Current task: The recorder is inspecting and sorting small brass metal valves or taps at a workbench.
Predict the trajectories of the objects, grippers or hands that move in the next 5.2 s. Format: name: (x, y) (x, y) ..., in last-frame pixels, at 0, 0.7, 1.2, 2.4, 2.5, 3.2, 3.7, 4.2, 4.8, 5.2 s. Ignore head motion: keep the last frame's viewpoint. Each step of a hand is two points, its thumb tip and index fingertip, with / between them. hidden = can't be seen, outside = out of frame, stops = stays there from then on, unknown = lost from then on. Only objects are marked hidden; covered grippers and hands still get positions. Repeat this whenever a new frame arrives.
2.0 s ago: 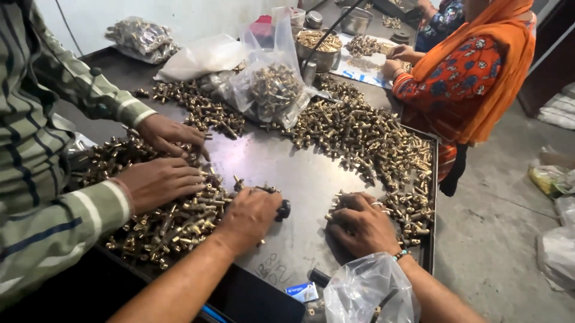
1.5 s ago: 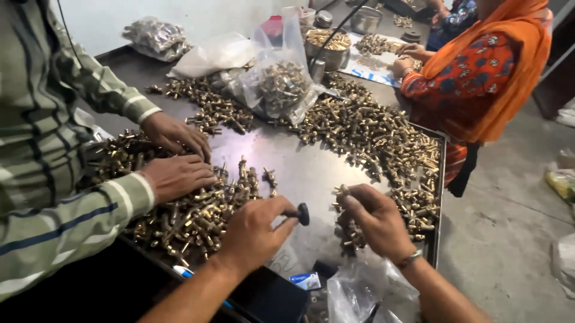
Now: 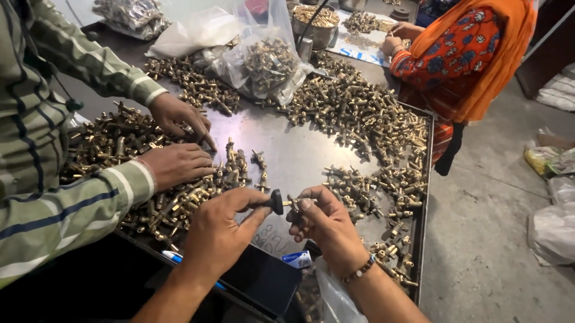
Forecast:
black knob tool: (275, 202) (272, 211) (275, 218) (258, 204) (261, 200) (261, 217) (244, 209) (252, 223) (276, 196) (281, 200)
small brass valve: (295, 205) (292, 210) (288, 216) (290, 194) (287, 195) (275, 216) (270, 163) (267, 180) stops
small brass valve: hidden hidden hidden hidden hidden hidden hidden (332, 183) (298, 202) (295, 209)
left hand: (266, 212)/(265, 198) (261, 216)/(264, 210) (263, 230)/(264, 219) (251, 213)/(245, 203) (254, 210)/(249, 198) (252, 218)/(256, 213) (239, 219)/(233, 211) (245, 230)/(239, 222) (269, 205)/(265, 193) (273, 208)/(271, 195)
right hand: (305, 202)/(302, 201) (293, 214)/(290, 205) (291, 209)/(292, 222) (293, 201)/(290, 191) (296, 194)/(288, 194) (279, 213)/(279, 222) (284, 180)/(273, 163) (339, 185)/(337, 183) (301, 204)/(306, 201) (304, 206)/(294, 213)

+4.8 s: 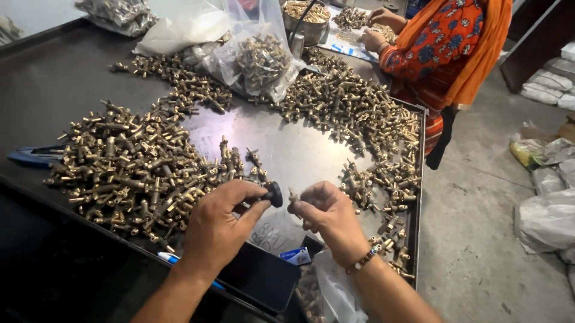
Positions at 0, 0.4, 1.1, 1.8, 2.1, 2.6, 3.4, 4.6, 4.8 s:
black knob tool: (272, 195) (277, 199) (281, 209) (250, 210) (251, 222) (256, 224) (277, 205) (276, 221) (268, 225)
small brass valve: (295, 200) (291, 207) (293, 211) (291, 177) hidden hidden hidden hidden hidden
small brass valve: hidden hidden hidden hidden hidden (330, 196) (297, 207) (293, 220) (283, 224)
left hand: (266, 204)/(261, 192) (270, 207)/(267, 194) (273, 216)/(274, 205) (243, 220)/(237, 211) (243, 232)/(241, 220) (249, 234)/(247, 223) (269, 216)/(267, 202) (266, 223)/(270, 216) (258, 227)/(261, 222)
right hand: (298, 203)/(302, 199) (300, 204)/(291, 212) (302, 204)/(295, 208) (313, 173)/(301, 187) (329, 162)/(330, 148) (325, 205)/(338, 197) (315, 205)/(308, 204) (300, 227)/(296, 217) (288, 234)/(288, 220)

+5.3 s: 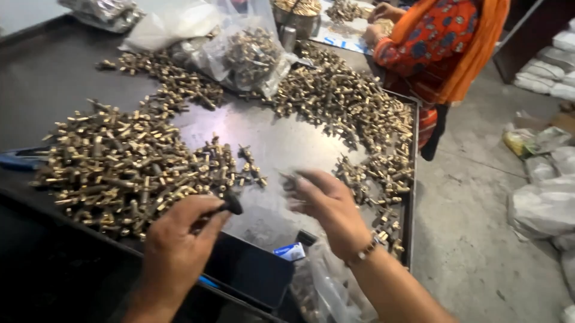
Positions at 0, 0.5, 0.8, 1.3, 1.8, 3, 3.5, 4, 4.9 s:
black knob tool: (231, 204) (238, 217) (242, 219) (241, 216) (272, 198) (248, 208) (249, 221) (252, 216) (247, 219)
small brass valve: (289, 181) (240, 157) (205, 140) stops
small brass valve: hidden hidden (325, 186) (312, 177) (294, 201) (295, 195) hidden hidden hidden
left hand: (226, 215)/(217, 203) (231, 226)/(226, 217) (235, 228)/(230, 220) (234, 225)/(229, 214) (264, 208)/(261, 194) (242, 220)/(236, 208) (243, 231)/(238, 220) (246, 226)/(240, 217) (241, 227)/(235, 219)
right hand: (303, 184)/(296, 185) (334, 190)/(337, 179) (321, 190)/(327, 184) (315, 186)/(318, 181) (306, 192)/(296, 198) (298, 183)/(293, 204) unknown

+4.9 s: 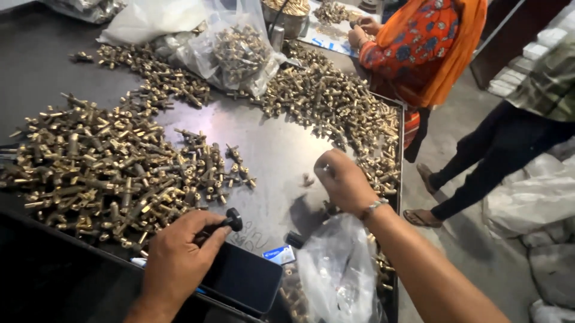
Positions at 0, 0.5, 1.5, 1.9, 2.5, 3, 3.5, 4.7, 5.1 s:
black knob tool: (232, 220) (215, 203) (220, 206) (232, 206) (217, 214) (192, 181) (234, 194) (217, 207) (223, 215)
small brass valve: (307, 180) (236, 216) (236, 196) (248, 199) hidden hidden hidden hidden hidden
small brass valve: hidden hidden hidden hidden hidden (295, 178) (251, 189) hidden hidden
left hand: (226, 228)/(220, 220) (212, 214)/(203, 207) (209, 210)/(213, 205) (224, 220)/(220, 206) (211, 222)/(204, 212) (188, 191)/(184, 185) (224, 204)/(221, 189) (210, 218)/(204, 206) (216, 223)/(209, 212)
right hand: (314, 177)/(320, 173) (249, 207)/(244, 192) (247, 201)/(243, 192) (251, 191)/(250, 196) (326, 151)/(336, 145) (295, 183)/(301, 173) (256, 190)/(246, 181) (255, 177)/(255, 139) (320, 196)/(311, 184)

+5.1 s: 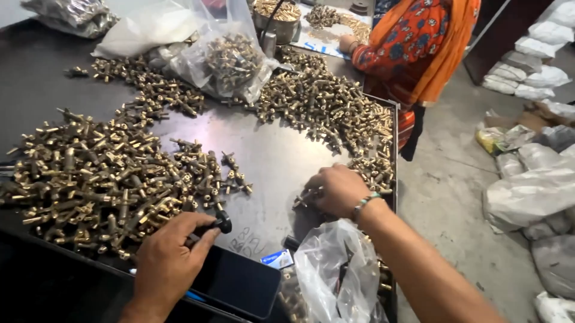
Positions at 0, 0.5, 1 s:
black knob tool: (222, 223) (227, 221) (243, 212)
small brass valve: (304, 197) (285, 192) (259, 210)
left hand: (215, 231)/(209, 220) (222, 228)/(216, 217) (234, 222)/(232, 206)
right hand: (319, 200)/(310, 189) (291, 196)/(294, 190) (266, 215)/(258, 207)

